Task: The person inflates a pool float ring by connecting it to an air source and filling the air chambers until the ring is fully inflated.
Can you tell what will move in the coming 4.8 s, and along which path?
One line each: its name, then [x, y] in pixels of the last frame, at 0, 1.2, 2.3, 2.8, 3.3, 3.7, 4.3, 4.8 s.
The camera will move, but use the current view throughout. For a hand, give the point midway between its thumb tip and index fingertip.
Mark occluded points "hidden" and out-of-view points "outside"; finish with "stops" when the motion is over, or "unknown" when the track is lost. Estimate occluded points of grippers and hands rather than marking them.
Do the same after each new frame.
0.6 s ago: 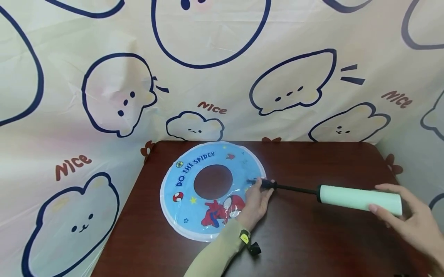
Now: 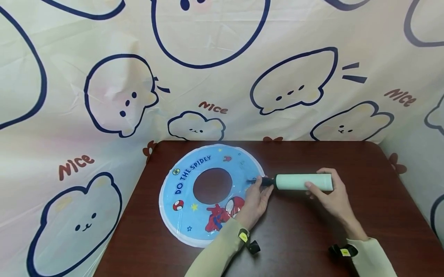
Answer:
mint green hand air pump: [297, 182] [321, 185] [298, 183] [310, 185] [321, 184] [345, 183] [304, 181] [296, 182]
right hand: [309, 178] [340, 184] [312, 183] [329, 185] [344, 183] [375, 180] [321, 179] [311, 181]

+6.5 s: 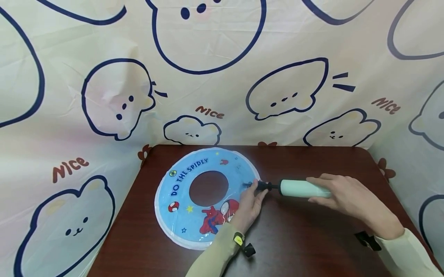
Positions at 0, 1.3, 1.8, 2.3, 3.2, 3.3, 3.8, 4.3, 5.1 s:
mint green hand air pump: [301, 189] [290, 189] [286, 189] [297, 190] [320, 192] [325, 194] [315, 193] [289, 189] [300, 191]
right hand: [303, 191] [292, 191] [286, 191] [299, 193] [323, 196] [329, 197] [317, 196] [290, 191] [301, 194]

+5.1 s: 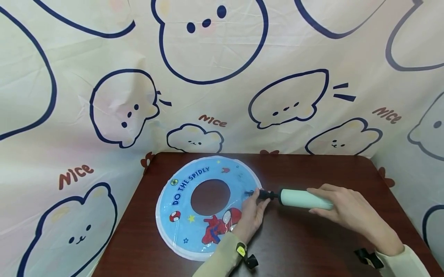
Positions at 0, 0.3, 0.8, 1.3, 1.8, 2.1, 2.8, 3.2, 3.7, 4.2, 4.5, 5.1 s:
mint green hand air pump: [302, 199] [307, 200] [331, 200] [311, 202] [293, 198] [299, 199] [315, 203] [336, 204] [294, 200] [300, 200] [306, 200] [335, 201]
right hand: [303, 201] [311, 203] [334, 204] [314, 206] [295, 201] [301, 202] [319, 207] [343, 208] [296, 203] [303, 203] [311, 204] [341, 205]

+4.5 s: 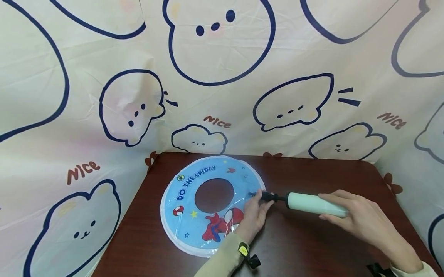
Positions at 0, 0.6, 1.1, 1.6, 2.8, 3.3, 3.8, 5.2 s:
mint green hand air pump: [309, 203] [338, 204] [308, 204] [291, 201] [312, 208] [335, 211] [323, 205] [301, 200]
right hand: [314, 206] [344, 209] [312, 207] [294, 205] [319, 213] [344, 216] [329, 210] [306, 204]

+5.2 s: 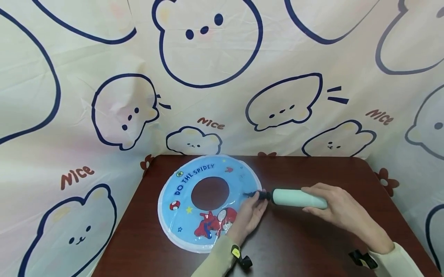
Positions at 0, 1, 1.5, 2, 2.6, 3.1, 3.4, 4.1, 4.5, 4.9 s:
mint green hand air pump: [294, 198] [311, 202] [304, 201] [289, 199] [303, 202] [328, 203] [311, 201] [294, 199] [305, 201] [329, 202]
right hand: [298, 201] [320, 205] [310, 204] [294, 201] [311, 205] [339, 205] [319, 203] [300, 202] [315, 205] [340, 205]

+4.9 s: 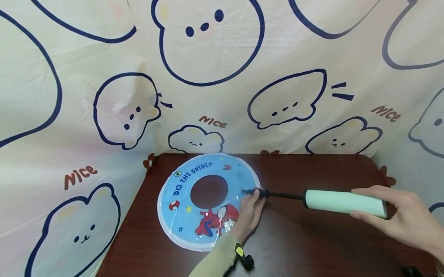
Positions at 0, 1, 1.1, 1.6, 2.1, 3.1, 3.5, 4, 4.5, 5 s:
mint green hand air pump: [332, 202] [285, 195] [283, 196] [295, 200] [311, 202] [283, 194] [292, 196] [306, 198] [322, 197] [288, 194]
right hand: [344, 204] [290, 196] [289, 196] [302, 203] [325, 205] [290, 196] [300, 198] [319, 200] [336, 198] [295, 195]

